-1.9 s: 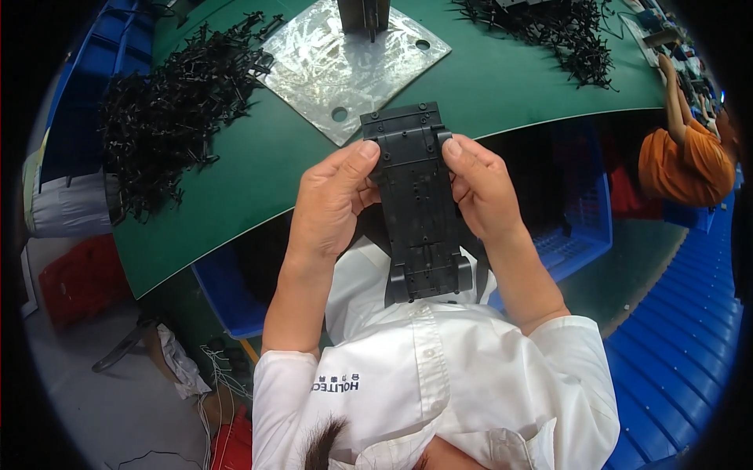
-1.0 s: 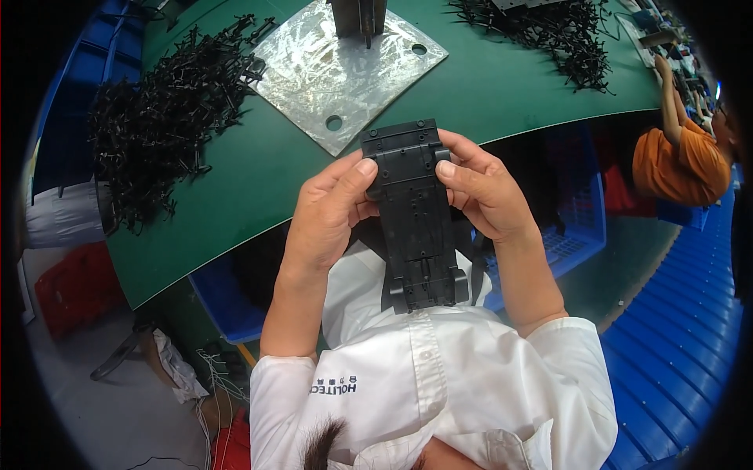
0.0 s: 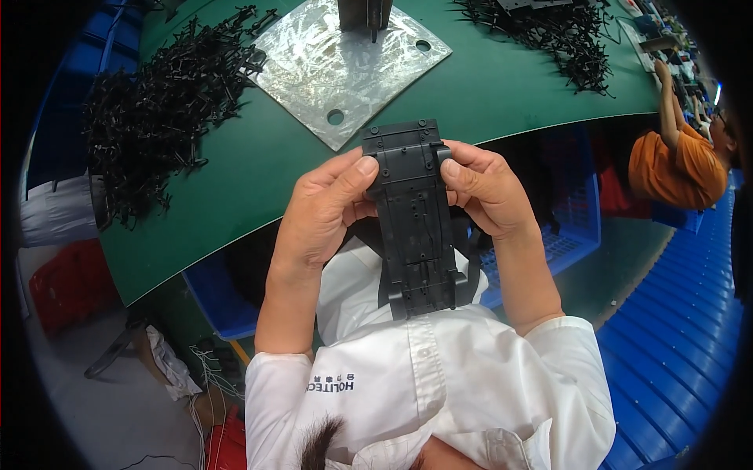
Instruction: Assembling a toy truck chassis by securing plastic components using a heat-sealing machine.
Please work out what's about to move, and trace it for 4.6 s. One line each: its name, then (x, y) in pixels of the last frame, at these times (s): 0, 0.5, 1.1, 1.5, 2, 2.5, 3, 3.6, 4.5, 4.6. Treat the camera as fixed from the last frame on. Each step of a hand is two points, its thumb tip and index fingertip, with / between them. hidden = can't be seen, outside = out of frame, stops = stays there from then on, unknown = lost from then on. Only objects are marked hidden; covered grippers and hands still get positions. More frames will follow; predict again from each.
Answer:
black plastic toy truck chassis: (414, 219) (414, 222) (412, 217) (414, 213) (417, 207) (418, 202) (414, 192) (412, 187) (405, 175) (404, 174)
left hand: (368, 156)/(391, 151) (362, 153)/(385, 146) (365, 152)/(386, 142) (362, 150)/(385, 139) (362, 142)/(385, 138) (361, 136)/(385, 132) (355, 123)/(380, 124) (352, 114)/(382, 120) (345, 100)/(374, 103) (344, 99)/(373, 103)
right hand: (449, 162)/(421, 145) (446, 154)/(418, 146) (449, 155)/(420, 149) (448, 148)/(421, 149) (445, 137)/(420, 137) (445, 134)/(418, 130) (442, 120)/(415, 123) (444, 118)/(417, 119) (436, 103)/(411, 104) (437, 102)/(412, 104)

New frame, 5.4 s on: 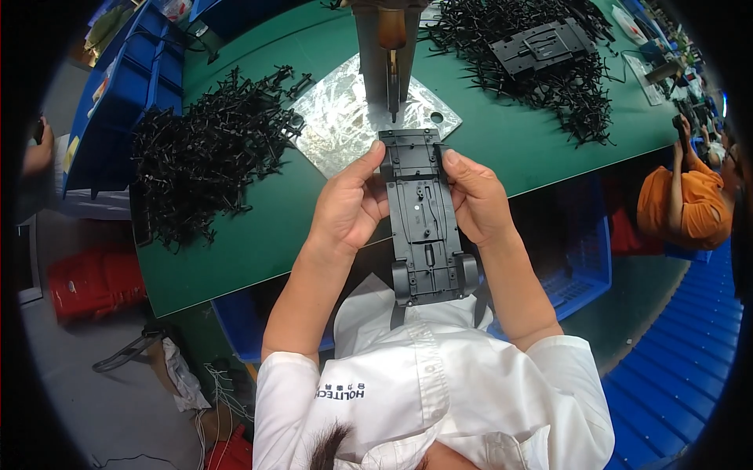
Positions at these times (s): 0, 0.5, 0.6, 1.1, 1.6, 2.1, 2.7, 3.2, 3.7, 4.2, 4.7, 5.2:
black plastic toy truck chassis: (421, 211) (420, 202) (420, 201) (420, 196) (421, 194) (421, 190) (420, 187) (421, 184) (422, 182) stops
left hand: (376, 145)/(397, 150) (377, 133)/(394, 139) (377, 131)/(394, 137) (376, 127)/(394, 134) (376, 125)/(393, 132) (376, 123)/(391, 130) (376, 119)/(390, 128) (376, 118)/(390, 125) stops
right hand: (452, 151)/(428, 159) (452, 142)/(431, 149) (452, 140)/(430, 146) (453, 135)/(432, 142) (453, 134)/(432, 140) (452, 131)/(433, 137) (453, 125)/(438, 135) (453, 124)/(436, 135) (453, 121)/(433, 132) stops

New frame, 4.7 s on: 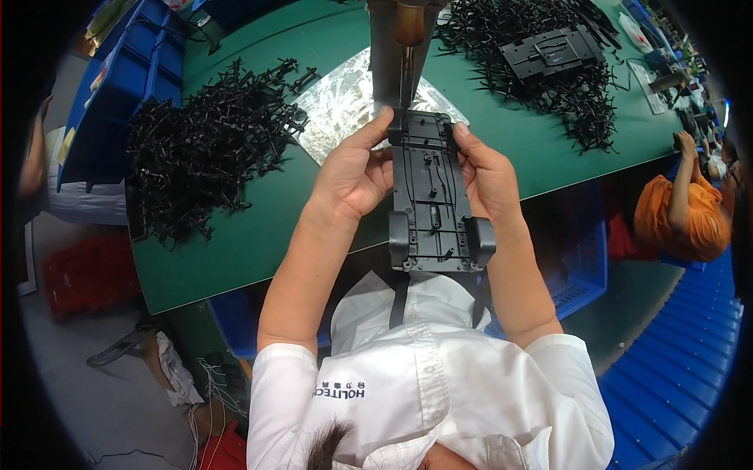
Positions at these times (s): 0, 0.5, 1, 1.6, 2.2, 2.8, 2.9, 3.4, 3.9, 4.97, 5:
black plastic toy truck chassis: (429, 181) (430, 181) (406, 209) (395, 203) (396, 199) (395, 195) (394, 194) (395, 190) (394, 184) (398, 166) (399, 166)
left hand: (384, 110)/(399, 119) (386, 112)/(399, 121) (360, 138)/(379, 143) (348, 135)/(367, 135) (348, 129)/(365, 131) (346, 124)/(363, 128) (345, 124)/(363, 128) (346, 120)/(365, 124) (344, 118)/(366, 124) (347, 109)/(371, 124) (348, 110)/(370, 124)
right hand: (464, 123)/(446, 130) (465, 125)/(445, 130) (438, 145)/(418, 148) (430, 138)/(409, 142) (429, 132)/(408, 136) (430, 127)/(410, 136) (430, 125)/(409, 135) (429, 124)/(411, 132) (432, 115)/(409, 130) stops

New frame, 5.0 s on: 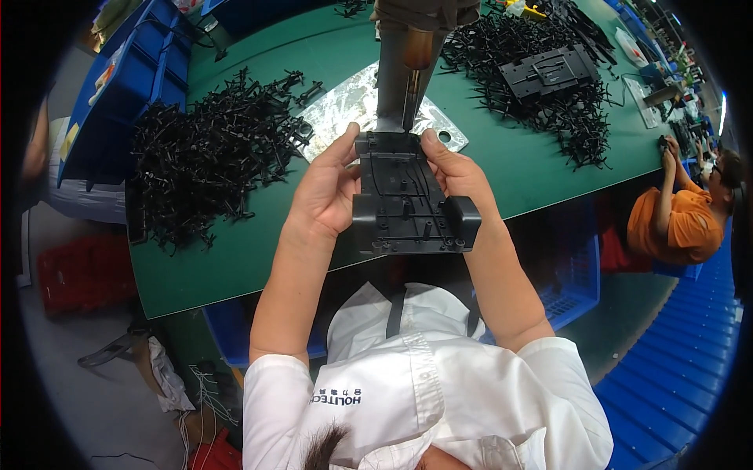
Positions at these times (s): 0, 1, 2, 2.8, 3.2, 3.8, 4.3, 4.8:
black plastic toy truck chassis: (401, 182) (389, 260) (388, 280) (391, 275) (379, 216) (433, 227) (433, 205) (430, 207)
left hand: (353, 126)/(374, 140) (341, 223)/(352, 197) (334, 247)/(342, 220) (329, 243)/(336, 217) (320, 238)/(311, 212) (349, 210)/(383, 212) (385, 220)/(397, 207) (385, 213)/(392, 197)
right hand: (431, 131)/(409, 152) (411, 207)/(387, 192) (403, 219)/(375, 214) (409, 206)/(377, 218) (499, 219)/(438, 212) (514, 190)/(478, 195) (452, 234)/(434, 218) (449, 230)/(436, 211)

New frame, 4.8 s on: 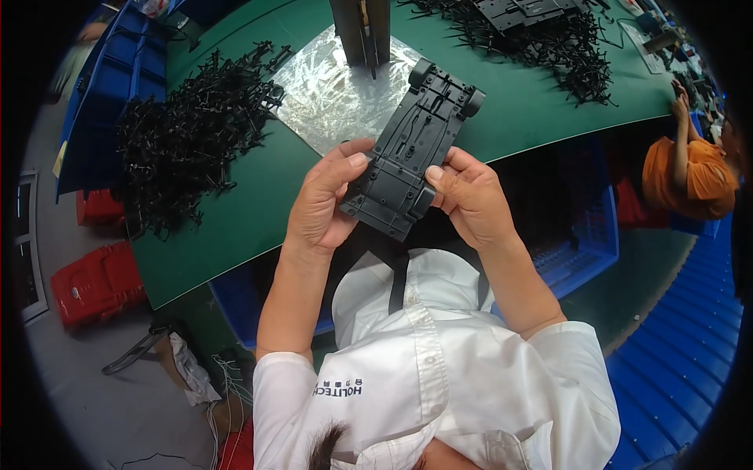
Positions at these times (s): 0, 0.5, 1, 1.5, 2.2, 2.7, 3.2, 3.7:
black plastic toy truck chassis: (412, 147) (409, 146) (406, 127) (403, 99) (400, 88) stops
left hand: (361, 158)/(370, 143) (358, 156)/(366, 143) (354, 127)/(366, 122) (349, 93)/(365, 95) (348, 75)/(364, 78) stops
right hand: (436, 169)/(420, 152) (436, 162)/(421, 148) (433, 137)/(420, 130) (427, 110)/(416, 107) (424, 97)/(413, 93) (424, 93)/(414, 92) stops

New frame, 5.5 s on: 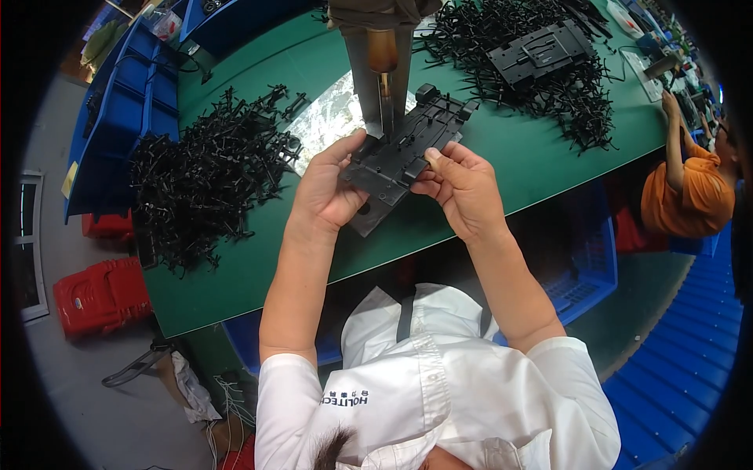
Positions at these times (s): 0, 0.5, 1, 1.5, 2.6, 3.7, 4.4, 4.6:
left hand: (357, 132)/(376, 135) (357, 139)/(373, 142) (354, 138)/(368, 139) (351, 133)/(364, 133) (349, 125)/(360, 127) (345, 125)/(359, 129) stops
right hand: (434, 151)/(424, 149) (430, 160)/(420, 157) (423, 160)/(413, 157) (419, 156)/(410, 152) (414, 150)/(407, 151) (409, 146)/(402, 147) stops

